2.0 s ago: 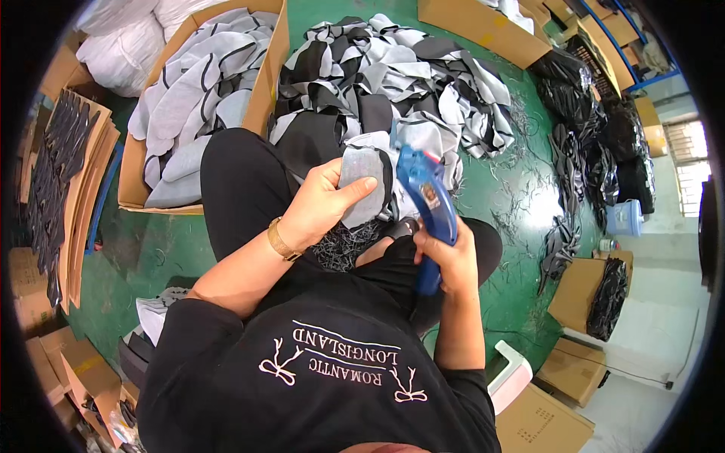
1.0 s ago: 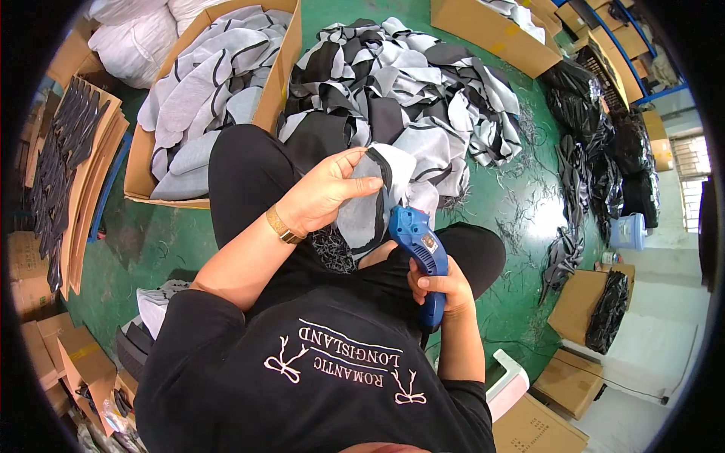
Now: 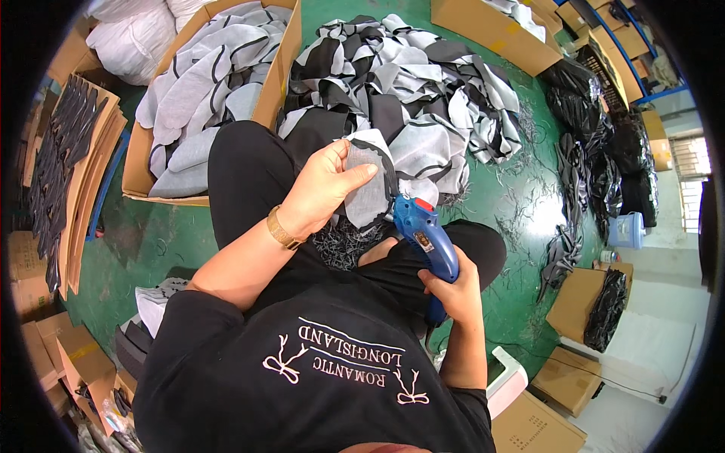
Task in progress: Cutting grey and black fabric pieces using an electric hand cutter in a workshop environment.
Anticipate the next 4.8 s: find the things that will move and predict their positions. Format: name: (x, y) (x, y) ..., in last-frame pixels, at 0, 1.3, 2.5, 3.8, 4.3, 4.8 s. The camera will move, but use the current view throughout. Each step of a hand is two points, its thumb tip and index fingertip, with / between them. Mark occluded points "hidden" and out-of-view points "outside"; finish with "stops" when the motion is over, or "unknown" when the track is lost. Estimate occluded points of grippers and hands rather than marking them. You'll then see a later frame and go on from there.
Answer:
blue electric hand cutter: (432, 245) (435, 217) (449, 197) (439, 230) (444, 230) (418, 170)
grey fabric piece with black trim: (369, 181) (371, 210) (385, 181) (370, 159) (371, 169) (376, 170)
left hand: (375, 170)/(377, 154) (365, 221)/(376, 210) (362, 132)/(395, 143) (382, 166)/(388, 153) (378, 182)/(391, 170) (393, 189)/(401, 173)
right hand: (423, 274)/(431, 256) (420, 254)/(421, 234) (433, 235)/(435, 207) (424, 266)/(427, 246) (432, 265)/(434, 247) (399, 206)/(414, 189)

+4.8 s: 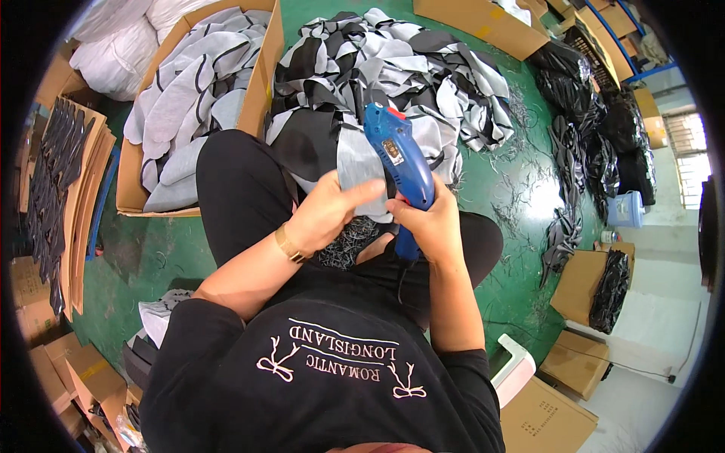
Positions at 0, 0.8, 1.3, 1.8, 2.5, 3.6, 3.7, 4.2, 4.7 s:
blue electric hand cutter: (406, 165) (424, 241) (441, 209) (412, 175) (423, 232) (422, 216) (418, 212) (412, 221) (414, 221)
grey fabric piece with black trim: (362, 170) (368, 168) (375, 174) (371, 213) (357, 202) (364, 185) (364, 186) (347, 177) (346, 197)
left hand: (380, 187)/(388, 171) (371, 178)/(380, 166) (377, 198)/(389, 180) (377, 179)/(386, 179) (360, 177)/(364, 174) (353, 157)/(358, 151) (352, 156)/(357, 151) (338, 151)/(341, 142) (346, 162)/(351, 156)
right hand: (388, 204)/(403, 186) (419, 278)/(414, 262) (432, 242)/(425, 230) (395, 208)/(406, 190) (416, 265)/(416, 245) (417, 251)/(418, 233) (414, 249)/(415, 231) (405, 255)/(407, 234) (409, 255)/(409, 236)

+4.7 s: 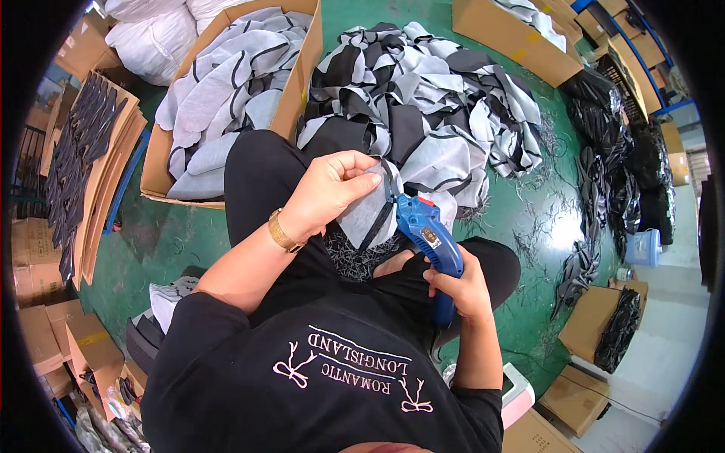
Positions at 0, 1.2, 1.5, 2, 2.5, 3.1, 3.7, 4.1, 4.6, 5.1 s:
blue electric hand cutter: (436, 242) (490, 203) (489, 199) (468, 192) (445, 186) (423, 195) (436, 245) (437, 246) (454, 198) (445, 239)
grey fabric piece with black trim: (372, 210) (194, 121) stops
grey fabric piece with black trim: hidden (362, 143) (343, 128) (390, 183) (402, 229) (379, 195) (357, 163) (357, 164) (383, 188) (363, 173)
left hand: (377, 177)/(382, 172) (363, 138)/(349, 130) (330, 119)/(326, 126) (388, 154)/(398, 155) (410, 209)/(414, 203) (393, 203)/(399, 191) (378, 170)/(377, 157) (380, 178)/(380, 165) (396, 204)/(399, 192) (378, 175)/(379, 165)
right hand: (427, 276)/(430, 257) (482, 222)/(474, 212) (481, 221)/(474, 210) (461, 210)/(451, 199) (424, 223)/(439, 200) (404, 230)/(421, 210) (421, 277)/(429, 256) (423, 279)/(431, 259) (424, 231)/(442, 211) (431, 273)/(437, 253)

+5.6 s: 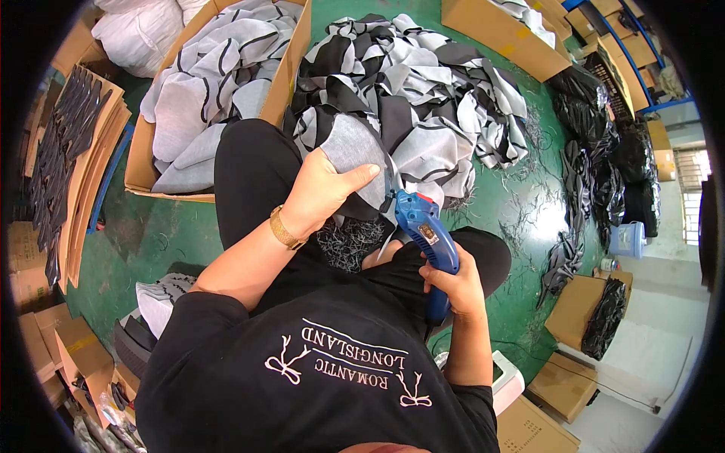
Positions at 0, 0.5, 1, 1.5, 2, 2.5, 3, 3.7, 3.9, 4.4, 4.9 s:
blue electric hand cutter: (434, 238) (437, 233) (446, 199) (428, 183) (437, 246) (436, 243) (450, 219) (440, 238) (441, 237) (444, 245) (453, 194)
grey fabric piece with black trim: (359, 161) (366, 170) (382, 195) (380, 209) (379, 197) (387, 198) (389, 195) (383, 184) (379, 182) (374, 191) (373, 198)
left hand: (376, 170)/(377, 159) (379, 187)/(378, 177) (382, 212)/(390, 178) (396, 181)/(403, 169) (396, 165)/(409, 156) (404, 177)/(414, 161) (405, 184)/(415, 162) (392, 166)/(397, 161) (391, 175)/(389, 172) (375, 205)/(371, 201) (377, 210)/(376, 207)
right hand: (423, 272)/(426, 253) (426, 267)/(431, 247) (426, 232)/(429, 215) (413, 220)/(420, 199) (433, 282)/(425, 266) (432, 280)/(423, 265) (443, 251)/(436, 239) (429, 269)/(434, 249) (429, 270)/(435, 249) (441, 277)/(438, 251) (434, 233)/(438, 214)

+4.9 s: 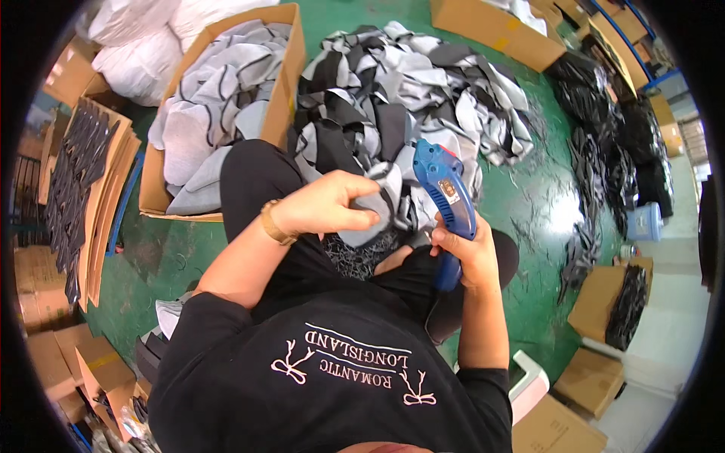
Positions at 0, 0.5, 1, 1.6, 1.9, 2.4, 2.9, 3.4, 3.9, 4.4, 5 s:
blue electric hand cutter: (451, 199) (424, 199) (461, 217) (439, 239) (447, 241) (464, 216) (430, 190) (454, 253) (447, 261) (448, 252) (433, 188)
grey fabric piece with black trim: (372, 208) (397, 227) (377, 181) (372, 174) (377, 177) (389, 194) (390, 199) (387, 188) (380, 184) (381, 185) (394, 219)
left hand: (377, 220)/(376, 217) (387, 173)/(404, 172) (376, 165)/(379, 154) (387, 176)/(392, 163) (389, 187)/(397, 172) (390, 212)/(404, 194) (406, 194)/(412, 184) (391, 177)/(400, 169) (390, 180)/(395, 167) (393, 196)/(398, 184) (404, 205)/(412, 194)
right hand: (433, 239)/(438, 220) (415, 240)/(424, 219) (442, 249)/(449, 232) (427, 276)/(431, 257) (436, 277)/(439, 257) (444, 250)/(449, 232) (412, 228)/(426, 205) (442, 285)/(444, 266) (438, 293)/(448, 274) (437, 283)/(446, 263) (413, 227)/(431, 208)

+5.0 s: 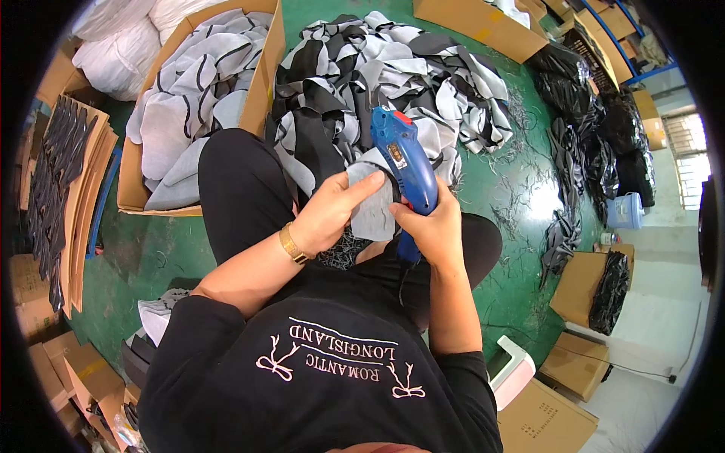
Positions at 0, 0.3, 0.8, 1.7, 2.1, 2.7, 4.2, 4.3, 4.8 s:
blue electric hand cutter: (410, 168) (425, 184) (423, 237) (428, 232) (441, 204) (421, 229) (475, 177) (473, 170) (465, 164)
grey fabric piece with black trim: (372, 200) (374, 198) (363, 183) (363, 211) (366, 213) (358, 176) (307, 130) (210, 84) (190, 118)
left hand: (381, 185)/(388, 174) (371, 173)/(376, 162) (362, 170)/(368, 159) (363, 196)/(374, 182) (365, 195)/(375, 190) (351, 161)/(354, 147) (258, 103)/(253, 93) (169, 96)/(160, 88) (298, 116)/(289, 109)
right hand: (391, 207)/(408, 188) (411, 218)/(419, 202) (416, 270)/(418, 253) (422, 268)/(422, 249) (427, 240)/(427, 222) (413, 260)/(415, 241) (459, 201)/(454, 187) (462, 193)/(457, 181) (459, 186)/(452, 178)

